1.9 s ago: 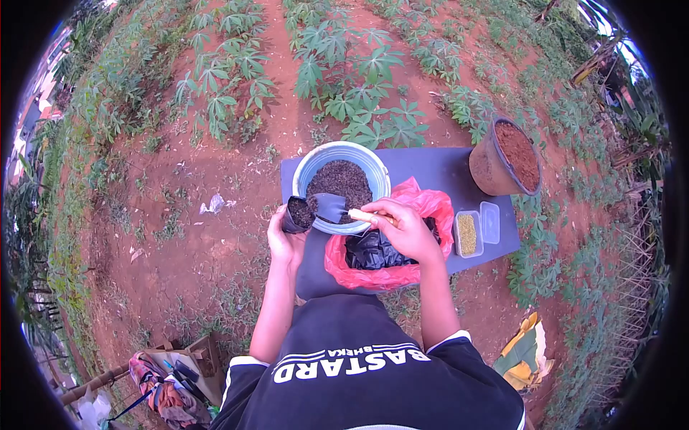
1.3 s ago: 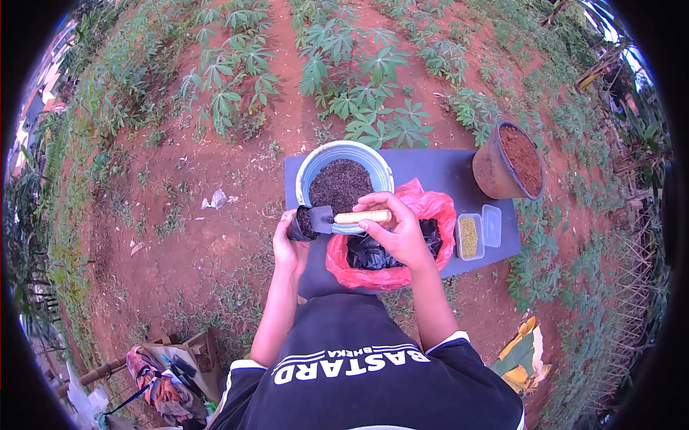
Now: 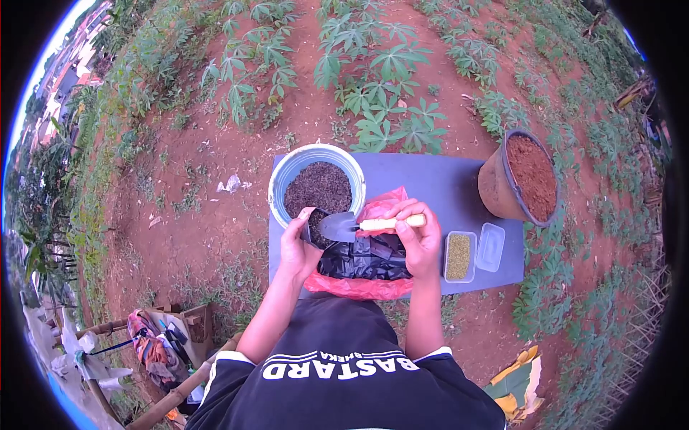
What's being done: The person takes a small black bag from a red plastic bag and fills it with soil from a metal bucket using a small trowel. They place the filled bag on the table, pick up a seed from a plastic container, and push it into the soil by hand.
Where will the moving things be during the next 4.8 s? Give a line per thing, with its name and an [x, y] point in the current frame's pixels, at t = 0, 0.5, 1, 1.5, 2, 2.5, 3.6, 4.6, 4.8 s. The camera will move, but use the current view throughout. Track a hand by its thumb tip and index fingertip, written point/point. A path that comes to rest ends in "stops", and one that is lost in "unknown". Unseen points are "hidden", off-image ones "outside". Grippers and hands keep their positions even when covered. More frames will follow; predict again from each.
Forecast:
small black planting bag: [317, 229] [329, 238] [330, 239] [323, 233] [325, 228] [329, 223] [317, 224] [308, 224] [307, 225]
small trowel with wooden handle: [367, 225] [386, 239] [389, 236] [376, 233] [372, 233] [369, 229] [362, 232] [353, 234] [353, 240]
left hand: [305, 214]/[317, 209] [315, 226]/[325, 220] [317, 226]/[327, 221] [308, 225]/[317, 208] [306, 224]/[314, 207] [310, 233]/[315, 206] [294, 221]/[300, 210] stops
right hand: [399, 222]/[400, 218] [417, 232]/[417, 229] [419, 237]/[420, 229] [404, 239]/[407, 229] [397, 239]/[400, 230] [397, 237]/[402, 227] [388, 241]/[396, 231] [372, 245]/[385, 235] [367, 252]/[380, 240]

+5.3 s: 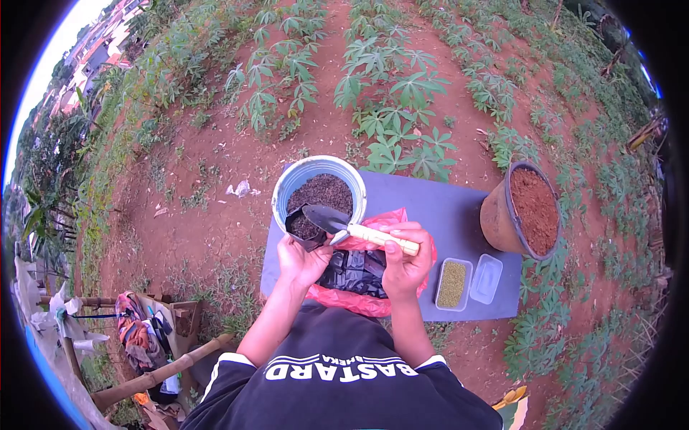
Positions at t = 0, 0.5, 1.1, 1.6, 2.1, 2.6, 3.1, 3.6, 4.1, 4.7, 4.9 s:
small black planting bag: [305, 228] [317, 226] [314, 228] [322, 231] [325, 234] [325, 231] [320, 229] [314, 224] [313, 225] [318, 230] [314, 226]
small trowel with wooden handle: [356, 230] [373, 236] [357, 239] [363, 236] [365, 238] [360, 233] [355, 236] [345, 233] [354, 227] [354, 251] [337, 244]
left hand: [295, 224]/[314, 215] [294, 223]/[307, 211] [290, 223]/[306, 205] [300, 224]/[313, 208] [304, 226]/[316, 211] [305, 226]/[320, 211] [303, 225]/[313, 209] [291, 219]/[304, 204] [288, 220]/[305, 208] [293, 227]/[306, 211] [285, 226]/[300, 206]
right hand: [385, 243]/[392, 234] [411, 250]/[415, 241] [379, 256]/[391, 247] [382, 253]/[396, 242] [377, 256]/[396, 246] [371, 247]/[386, 239] [365, 252]/[380, 244] [355, 249]/[369, 241] [386, 242]/[394, 232] [342, 252]/[349, 242] [320, 255]/[334, 244]

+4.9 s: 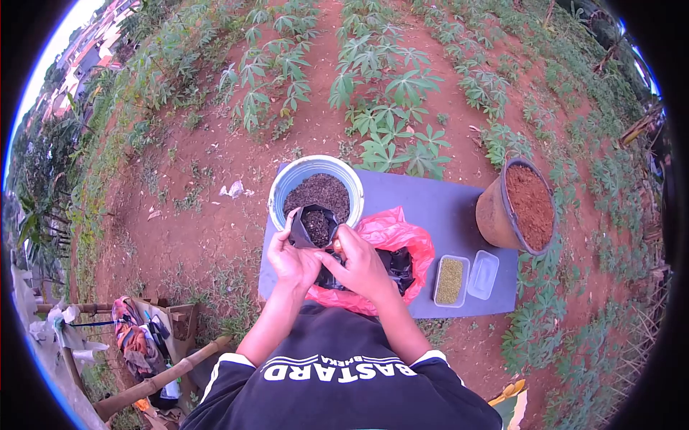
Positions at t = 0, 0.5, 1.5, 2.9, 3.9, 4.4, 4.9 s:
small black planting bag: [314, 227] [321, 225] [306, 225] [260, 218] [255, 215] stops
small trowel with wooden handle: [338, 245] [350, 237] [350, 212] [250, 230] [243, 224] [228, 223] [229, 221]
left hand: [285, 228]/[300, 207] [316, 256]/[319, 214] [318, 246]/[302, 209] [271, 232]/[256, 202] [270, 223]/[244, 196] [271, 227]/[232, 193] [268, 224]/[237, 191]
right hand: [322, 256]/[336, 245] [333, 249]/[348, 235] [361, 248]/[378, 232] [263, 253]/[266, 251] [250, 256]/[251, 249] [234, 261]/[226, 253] [238, 262]/[229, 252]

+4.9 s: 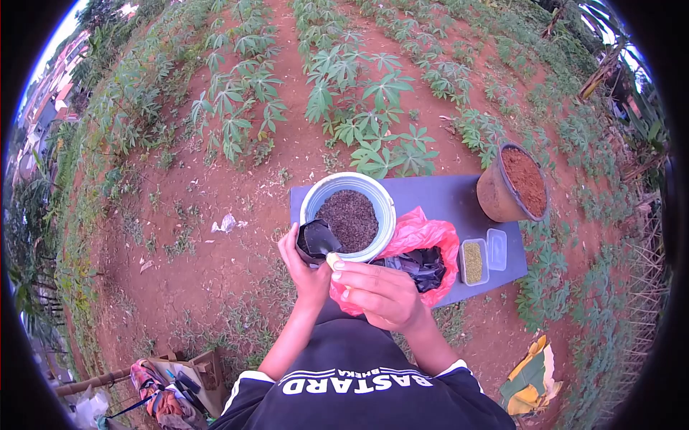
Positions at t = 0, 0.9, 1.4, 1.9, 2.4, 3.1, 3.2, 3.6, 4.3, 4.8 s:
small black planting bag: [317, 242] [348, 252] [391, 249] [410, 256] [374, 262] [307, 245] [304, 244] [297, 239] [290, 239] [296, 245]
small trowel with wooden handle: [333, 258] [420, 220] [450, 226] [468, 216] [377, 222] [363, 227] [364, 229] [367, 231] [351, 232] [354, 230]
left hand: [332, 252]/[295, 225] [368, 272]/[346, 229] [401, 266]/[395, 221] [422, 267]/[409, 230] [389, 268]/[366, 240] [322, 256]/[300, 227] [319, 254]/[298, 225] [312, 249]/[290, 216] [313, 250]/[286, 219] [321, 253]/[291, 225]
right hand: [352, 297]/[349, 290] [468, 209]/[466, 203] [481, 209]/[485, 205] [499, 200]/[500, 198] [388, 214]/[384, 208] [378, 232]/[372, 227] [379, 234]/[373, 229] [382, 240]/[377, 233] [370, 237]/[363, 231] [372, 235]/[366, 228]

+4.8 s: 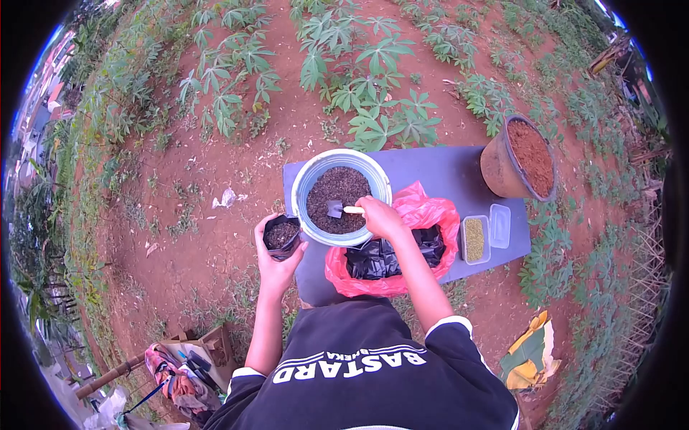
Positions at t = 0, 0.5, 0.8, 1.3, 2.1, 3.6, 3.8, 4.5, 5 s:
small black planting bag: [282, 236] [283, 242] [283, 238] [290, 232] [305, 238] [303, 249] stops
small trowel with wooden handle: [348, 210] [346, 206] [355, 201] [372, 196] [348, 220] [356, 206] [351, 207] [363, 217] [363, 221]
left hand: [307, 244]/[276, 216] [309, 248]/[277, 221] [307, 243]/[275, 217] [311, 240]/[281, 212] [324, 246]/[295, 214] [322, 253]/[289, 230] stops
right hand: [366, 215]/[360, 208] [365, 211]/[358, 204] [376, 209]/[370, 200] [403, 207]/[390, 195] [391, 222]/[375, 210] [373, 205]/[364, 200] [368, 207]/[359, 202] [378, 216]/[370, 213] [380, 220]/[371, 215]

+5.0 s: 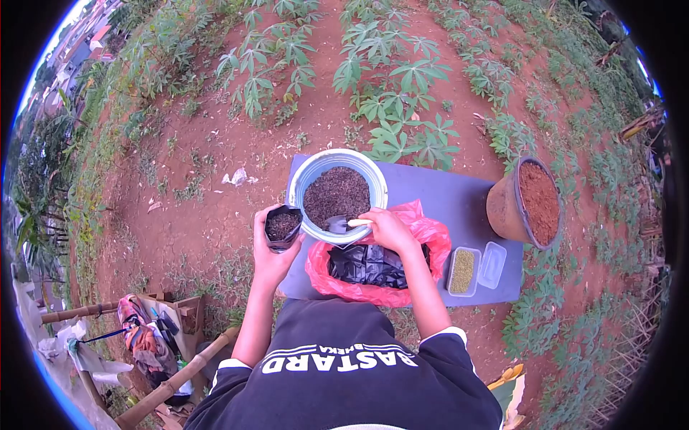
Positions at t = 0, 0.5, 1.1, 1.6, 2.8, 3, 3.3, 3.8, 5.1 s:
small black planting bag: [283, 227] [291, 221] [318, 220] [320, 217] [298, 214] [290, 216] [279, 216] [254, 212] [245, 211]
small trowel with wooden handle: [352, 223] [363, 219] [382, 206] [358, 201] [357, 207] [354, 206] [349, 211] [341, 216] [328, 217]
left hand: [304, 237]/[279, 209] [311, 231]/[289, 203] [329, 235]/[315, 205] [338, 232]/[311, 200] [312, 225]/[294, 199] [308, 227]/[289, 202] [296, 227]/[278, 202] [270, 223]/[253, 197] [258, 223]/[245, 198]
right hand: [369, 226]/[361, 219] [384, 227]/[375, 217] [414, 220]/[401, 202] [394, 215]/[381, 197] [373, 212]/[368, 203] [369, 212]/[363, 204] [366, 216]/[362, 207] [356, 221]/[353, 214] [343, 227]/[342, 218]

